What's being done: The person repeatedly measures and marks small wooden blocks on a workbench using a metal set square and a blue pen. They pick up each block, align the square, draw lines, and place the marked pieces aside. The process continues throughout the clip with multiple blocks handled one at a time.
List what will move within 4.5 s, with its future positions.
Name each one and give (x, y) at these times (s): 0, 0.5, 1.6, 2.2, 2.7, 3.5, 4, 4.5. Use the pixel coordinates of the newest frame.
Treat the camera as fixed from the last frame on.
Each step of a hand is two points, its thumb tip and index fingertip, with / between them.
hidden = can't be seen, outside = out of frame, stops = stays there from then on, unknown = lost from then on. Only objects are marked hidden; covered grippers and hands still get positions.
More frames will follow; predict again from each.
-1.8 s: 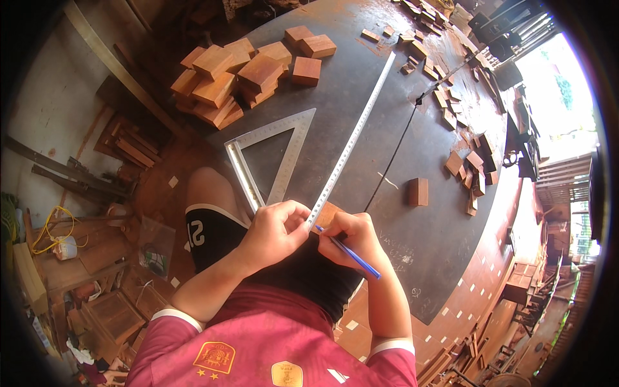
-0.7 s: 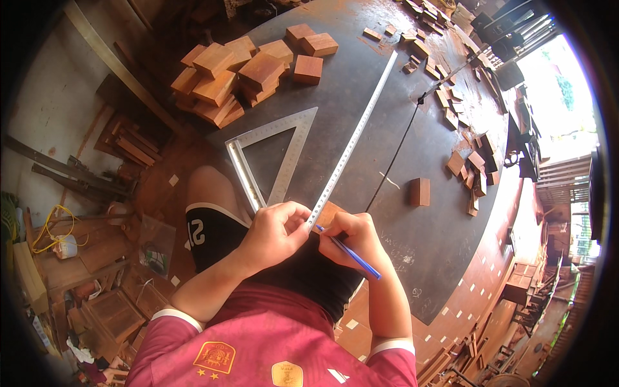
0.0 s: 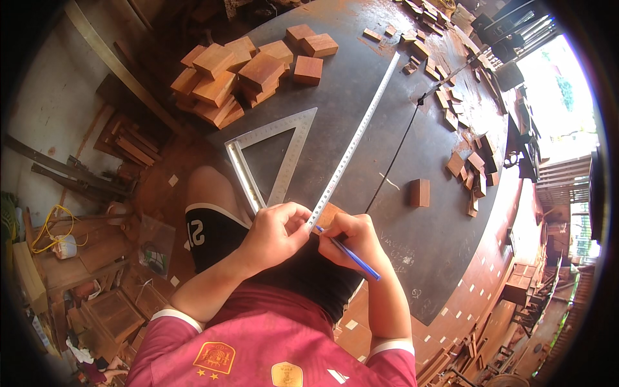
metal triangular set square: (288, 165) (288, 165) (286, 169) (314, 203) (315, 203) (321, 204) stops
blue pen: (348, 253) (349, 254) (345, 235) (375, 224) (357, 223) (377, 231) (368, 223) (365, 223)
small wooden block: (330, 216) (330, 216) (330, 227) (343, 213) stops
left hand: (310, 225)/(310, 217) (309, 225)/(309, 216) (246, 197)/(246, 197) (277, 233)/(279, 231) (282, 243)/(282, 242) (288, 246)/(287, 245) (289, 243)/(289, 240) (292, 245)/(291, 241)
right hand: (321, 237)/(332, 236) (321, 237)/(331, 237) (337, 247)/(326, 208) (351, 204)/(362, 191) (341, 221)/(349, 190) (357, 207)/(362, 198) (344, 203)/(350, 209) (345, 202)/(349, 209)

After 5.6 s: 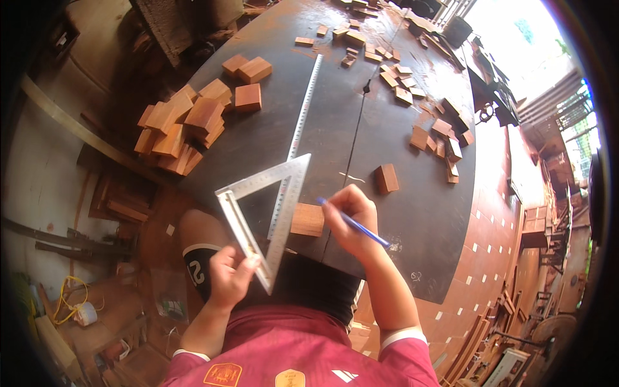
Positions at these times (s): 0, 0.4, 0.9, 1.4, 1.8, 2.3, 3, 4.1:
metal triangular set square: (284, 218) (241, 189) (248, 184) stops
long steel ruler: (296, 138) (296, 138) (296, 138) (296, 138) (296, 138) (302, 137) (308, 144) (306, 147)
blue pen: (355, 223) (314, 229) (313, 202) (313, 205) (339, 211) (337, 206) (322, 207) (320, 209)
small wooden block: (307, 220) (303, 218) (304, 188) (304, 187) (313, 199) (319, 194) (309, 197) (306, 199)
left hand: (253, 257)/(253, 256) (209, 223)/(211, 222) (244, 216)/(230, 203) (258, 217)/(250, 210) (270, 223)/(262, 224) (272, 223)/(264, 225) (269, 225)/(265, 229) (193, 214)/(195, 210)
right hand: (322, 205)/(330, 207) (303, 239)/(303, 210) (299, 192)/(314, 184) (302, 203)/(313, 190) (318, 204)/(329, 185) (320, 211)/(334, 180) (307, 217)/(322, 187) (304, 217)/(318, 186)

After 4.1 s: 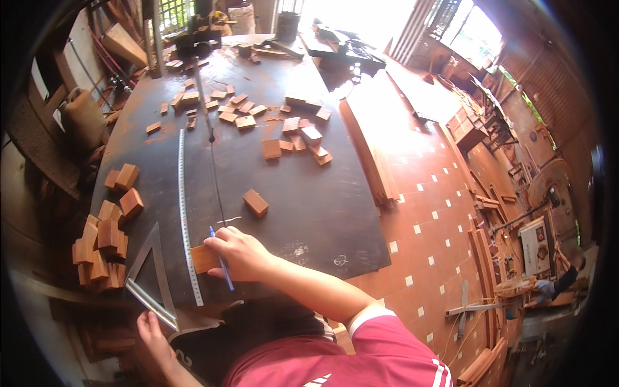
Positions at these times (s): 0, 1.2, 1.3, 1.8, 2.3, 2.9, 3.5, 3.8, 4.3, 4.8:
blue pen: (221, 259) (230, 257) (229, 256) (229, 260) (231, 263) (229, 266) (232, 273) (236, 267) stops
small wooden block: (205, 258) (204, 252) (203, 252) (204, 258) (210, 262) (208, 268) (211, 286) (194, 288) (207, 263) (208, 270)
left hand: (148, 314)/(149, 310) (174, 315)/(176, 316) (179, 313)/(183, 316) (163, 314)/(164, 313) (163, 315)/(151, 311) (207, 308)/(198, 311) (223, 308)/(193, 273) (210, 313)/(175, 277) (165, 299)/(146, 296) (166, 309)/(173, 311)
right hand: (215, 272)/(208, 243) (212, 265)/(210, 233) (213, 265)/(210, 233) (214, 270)/(210, 241) (221, 275)/(216, 247) (221, 278)/(211, 252) (223, 302)/(205, 267) (229, 302)/(207, 262) (222, 277)/(211, 248) (225, 280)/(213, 253)

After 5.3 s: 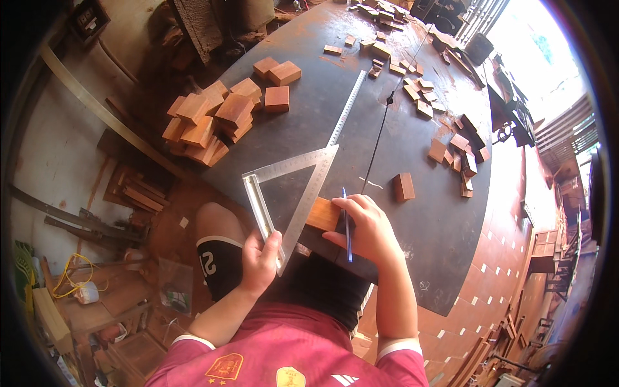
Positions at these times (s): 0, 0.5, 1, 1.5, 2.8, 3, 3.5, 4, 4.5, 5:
metal triangular set square: (305, 205) (306, 207) (310, 199) (313, 194) (295, 200) (294, 187) (303, 197) (301, 201) stops
blue pen: (347, 225) (348, 225) (350, 226) (376, 230) (350, 221) (347, 220) stops
left hand: (276, 235)/(279, 236) (276, 219)/(275, 223) (272, 189)/(269, 204) (274, 185)/(271, 201) (259, 219)/(263, 227) (259, 198)/(261, 206) (266, 205)/(269, 211) (264, 209)/(266, 215) stops
right hand: (328, 235)/(337, 202) (331, 234)/(338, 202) (337, 226)/(340, 203) (358, 204)/(354, 206) (331, 225)/(340, 195) (329, 220)/(342, 192) (326, 226)/(337, 197) stops

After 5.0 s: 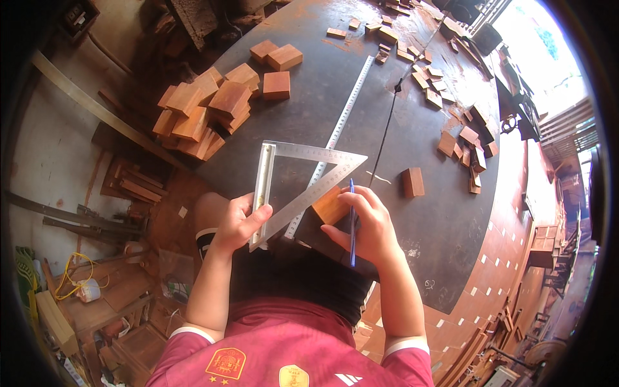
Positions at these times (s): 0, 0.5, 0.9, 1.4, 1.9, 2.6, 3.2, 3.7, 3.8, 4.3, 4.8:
blue pen: (352, 223) (352, 223) (351, 223) (363, 228) (368, 224) (359, 226) (360, 222) stops
right hand: (328, 226)/(342, 197) (328, 226)/(341, 198) (328, 227)/(341, 199) (340, 211)/(346, 199) (338, 204)/(346, 206) (331, 207)/(342, 207) stops

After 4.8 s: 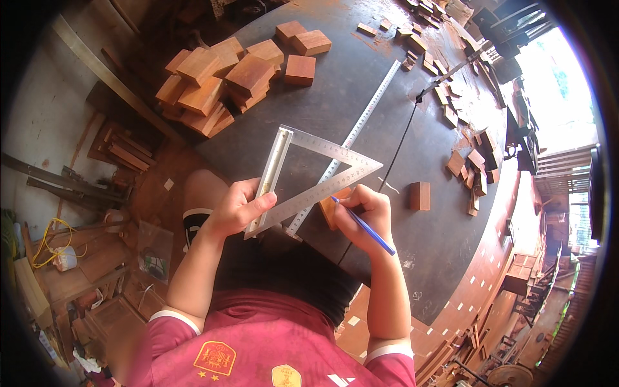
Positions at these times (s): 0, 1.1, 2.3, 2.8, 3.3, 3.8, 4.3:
blue pen: (365, 226) (371, 222) (365, 222) (386, 216) (350, 217) (358, 225) (350, 219)
left hand: (274, 197)/(272, 203) (275, 196)/(274, 201) (274, 197)/(274, 201) (273, 194)/(273, 201) (271, 215)/(272, 224) (283, 227)/(283, 231) (282, 225)/(285, 229)
right hand: (338, 204)/(351, 211) (347, 200)/(358, 207) (342, 199)/(355, 208) (358, 188)/(366, 186) (323, 225)/(348, 185) (335, 211)/(351, 191) (326, 222)/(347, 187)

